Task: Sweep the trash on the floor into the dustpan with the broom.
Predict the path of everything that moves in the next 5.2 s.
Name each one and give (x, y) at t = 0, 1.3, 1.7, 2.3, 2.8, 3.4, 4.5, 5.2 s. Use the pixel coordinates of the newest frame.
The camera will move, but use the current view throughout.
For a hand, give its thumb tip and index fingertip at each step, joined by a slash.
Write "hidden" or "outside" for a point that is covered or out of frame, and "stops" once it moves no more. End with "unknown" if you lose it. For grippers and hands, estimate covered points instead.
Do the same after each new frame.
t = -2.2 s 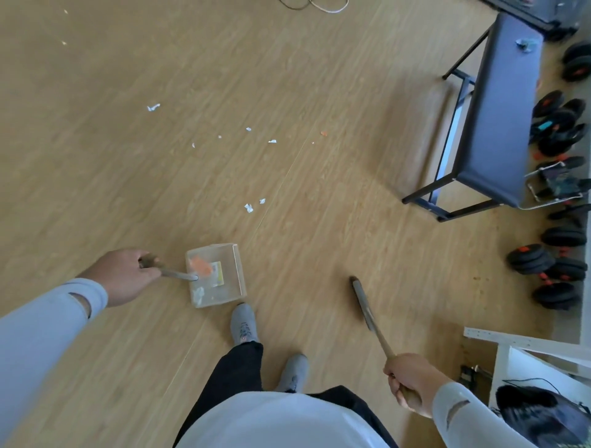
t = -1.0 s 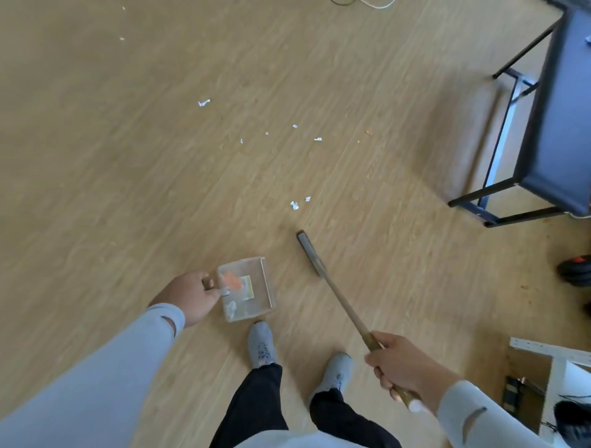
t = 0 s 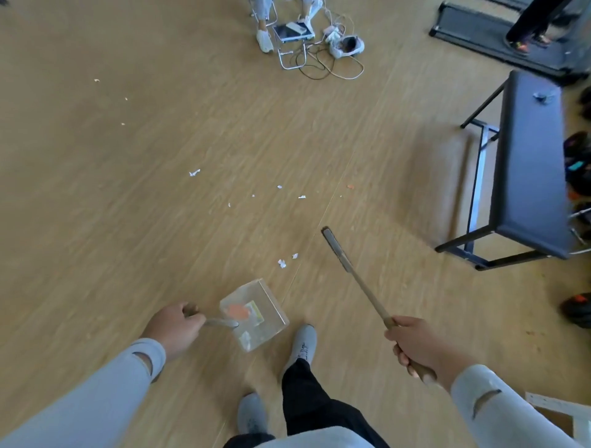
broom with wooden handle: (368, 291) (325, 236) (328, 261) (311, 250) (320, 246) (335, 254) (409, 171) (412, 132)
clear long-handled dustpan: (253, 315) (248, 254) (245, 255) (245, 256) (248, 256) (255, 257) (339, 166) (356, 154)
small white paper scrap: (295, 256) (295, 256) (295, 256) (280, 280) (266, 302) (266, 303) (325, 244) (325, 238)
left hand: (198, 319)/(195, 323) (231, 250)/(226, 257) (229, 249)/(227, 255) (229, 251)/(225, 256) (230, 252)/(227, 257) (231, 257)/(226, 262) (308, 163)/(308, 168) (343, 152)/(336, 160)
right hand: (391, 335)/(385, 326) (368, 259)/(357, 254) (381, 271)/(368, 268) (351, 266)/(341, 268) (352, 275)/(348, 276) (382, 285)/(371, 277) (428, 192)/(423, 200) (433, 145)/(431, 152)

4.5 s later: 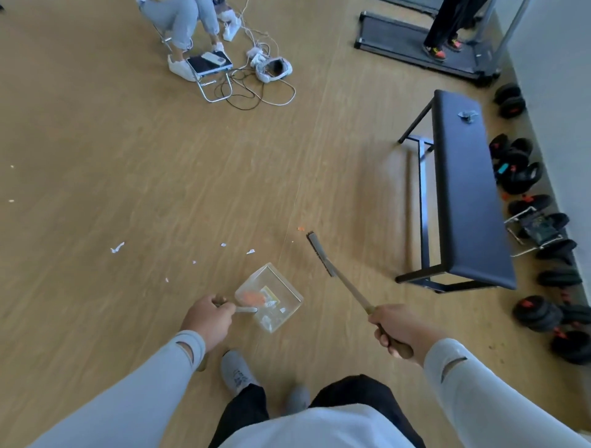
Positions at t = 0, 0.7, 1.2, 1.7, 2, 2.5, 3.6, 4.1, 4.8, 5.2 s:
broom with wooden handle: (351, 288) (350, 209) (358, 230) (343, 248) (351, 230) (302, 213) (281, 254) (234, 216) (232, 222) (233, 249)
clear long-handled dustpan: (268, 297) (290, 256) (291, 253) (288, 259) (287, 262) (258, 261) (217, 272) (179, 286) (174, 278) (177, 282)
small white paper scrap: (283, 310) (304, 260) (303, 257) (300, 264) (298, 268) (273, 264) hidden hidden hidden hidden
small orange scrap: (301, 229) (301, 229) (290, 247) (284, 255) (281, 259) (254, 257) hidden hidden hidden hidden
left hand: (228, 307)/(230, 309) (274, 262)/(268, 270) (278, 253)/(275, 263) (271, 259)/(268, 267) (272, 260)/(262, 264) (223, 270)/(222, 273) (204, 271)/(204, 278) (156, 295)/(151, 301) (154, 285)/(153, 291) (155, 286)/(154, 292)
right hand: (376, 321)/(372, 327) (374, 224)/(373, 231) (409, 235)/(398, 233) (378, 258)/(369, 260) (397, 231)/(386, 231) (327, 227)/(324, 231) (324, 252)/(313, 251) (264, 223)/(263, 228) (276, 214)/(264, 213) (274, 235)/(262, 237)

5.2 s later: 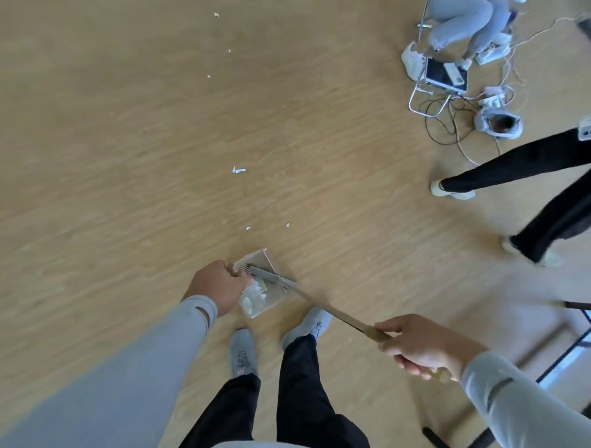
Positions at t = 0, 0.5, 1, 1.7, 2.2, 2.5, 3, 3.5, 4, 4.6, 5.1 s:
broom with wooden handle: (332, 311) (382, 261) (340, 254) (332, 240) (338, 227) (298, 213) (250, 242) (245, 237) (256, 215) (299, 148) (299, 89)
clear long-handled dustpan: (259, 287) (261, 278) (269, 245) (259, 233) (241, 234) (212, 226) (170, 234) (169, 230) (166, 236) (189, 161) (195, 106)
small orange scrap: hidden (258, 266) (266, 234) (255, 222) (234, 231) (208, 220) hidden hidden hidden hidden hidden
left hand: (240, 274)/(235, 277) (224, 270)/(213, 274) (239, 241)/(236, 245) (233, 229)/(233, 232) (221, 237)/(221, 243) (164, 225)/(156, 227) (138, 232)/(134, 239) (140, 227)/(137, 234) (134, 238)/(126, 247) (133, 162)/(127, 173) (153, 105)/(147, 116)
right hand: (388, 350)/(371, 331) (425, 301)/(415, 294) (379, 284)/(370, 287) (383, 264)/(367, 254) (386, 260)/(376, 246) (334, 244)/(328, 241) (294, 268)/(287, 260) (275, 270)/(271, 273) (295, 243)/(297, 252) (330, 174)/(324, 183) (321, 109)/(321, 118)

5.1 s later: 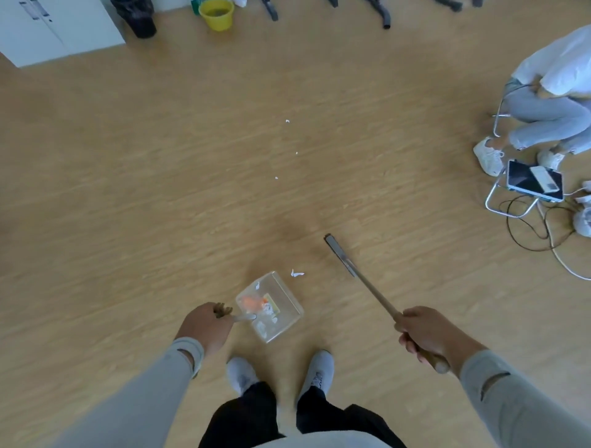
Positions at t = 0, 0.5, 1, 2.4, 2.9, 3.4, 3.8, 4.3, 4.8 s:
broom with wooden handle: (376, 293) (325, 285) (327, 286) (337, 251) (339, 219) (302, 150) (314, 135) (291, 105) (276, 85)
clear long-handled dustpan: (269, 307) (250, 293) (246, 299) (205, 262) (197, 194) (242, 149) (233, 117) (204, 91) (210, 90)
left hand: (231, 314)/(224, 324) (220, 296)/(221, 298) (225, 297)/(223, 300) (146, 252)/(136, 264) (142, 190)/(140, 201) (171, 131)/(167, 138) (161, 100)/(159, 107) (164, 80)/(161, 85) (174, 80)/(169, 86)
right hand: (402, 326)/(402, 333) (348, 320)/(347, 322) (363, 314)/(358, 299) (355, 271)/(351, 275) (354, 234)/(349, 238) (299, 170)/(297, 166) (323, 158)/(320, 156) (301, 117)/(297, 119) (283, 98)/(280, 100)

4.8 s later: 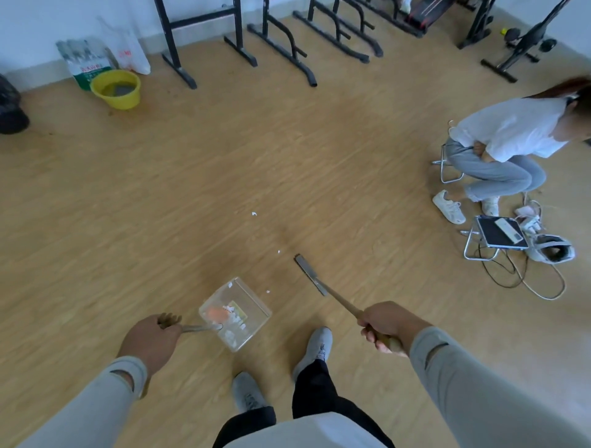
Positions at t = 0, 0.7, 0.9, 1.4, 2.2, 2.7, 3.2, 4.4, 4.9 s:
broom with wooden handle: (341, 300) (333, 300) (321, 295) (299, 310) (309, 308) (291, 317) (294, 306) (267, 317) (342, 275)
clear long-handled dustpan: (235, 314) (235, 315) (234, 314) (231, 314) (227, 315) (228, 315) (227, 312) (210, 321) (233, 295)
left hand: (178, 325)/(171, 337) (212, 322)/(204, 327) (214, 321)/(205, 324) (207, 320)/(207, 323) (205, 321)/(207, 326) (206, 320)/(207, 325) (206, 316)/(206, 324) (191, 325)/(188, 330) (197, 298)/(195, 308)
right hand: (365, 326)/(363, 331) (354, 321)/(353, 327) (342, 314)/(339, 319) (335, 327)/(328, 326) (347, 327)/(340, 328) (322, 338)/(318, 341) (325, 331)/(317, 328) (306, 333)/(300, 331) (366, 301)/(362, 298)

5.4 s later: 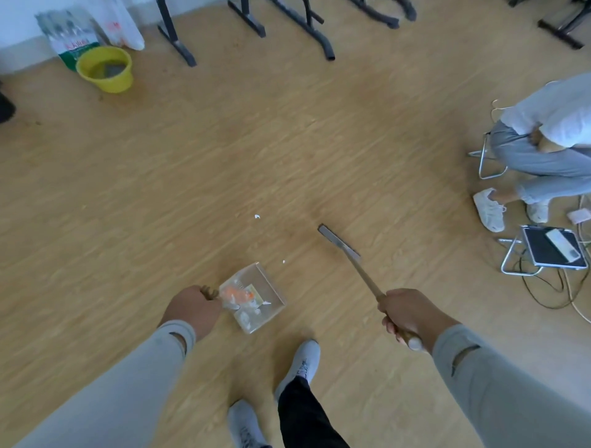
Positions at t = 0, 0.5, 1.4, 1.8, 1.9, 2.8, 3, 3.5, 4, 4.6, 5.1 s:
broom with wooden handle: (363, 275) (323, 286) (317, 270) (324, 238) (323, 231) (264, 180) (257, 191) (271, 187) (259, 207) (295, 177) (354, 138)
clear long-handled dustpan: (251, 297) (250, 281) (234, 274) (226, 268) (220, 262) (191, 214) (191, 211) (190, 206) (191, 209) (184, 208) (233, 141)
left hand: (216, 298)/(213, 304) (215, 279)/(214, 285) (210, 279)/(212, 285) (193, 284)/(194, 286) (185, 269)/(180, 272) (168, 214)/(168, 219) (168, 211)/(167, 217) (165, 207)/(168, 211) (167, 207)/(167, 212) (149, 211)/(145, 211) (202, 140)/(200, 142)
right hand: (386, 307)/(381, 312) (358, 328)/(350, 328) (371, 288)/(361, 282) (357, 270)/(352, 266) (357, 263)/(352, 260) (286, 199)/(285, 205) (280, 214)/(277, 217) (308, 202)/(304, 198) (304, 217)/(297, 215) (323, 201)/(322, 207) (367, 157)/(364, 160)

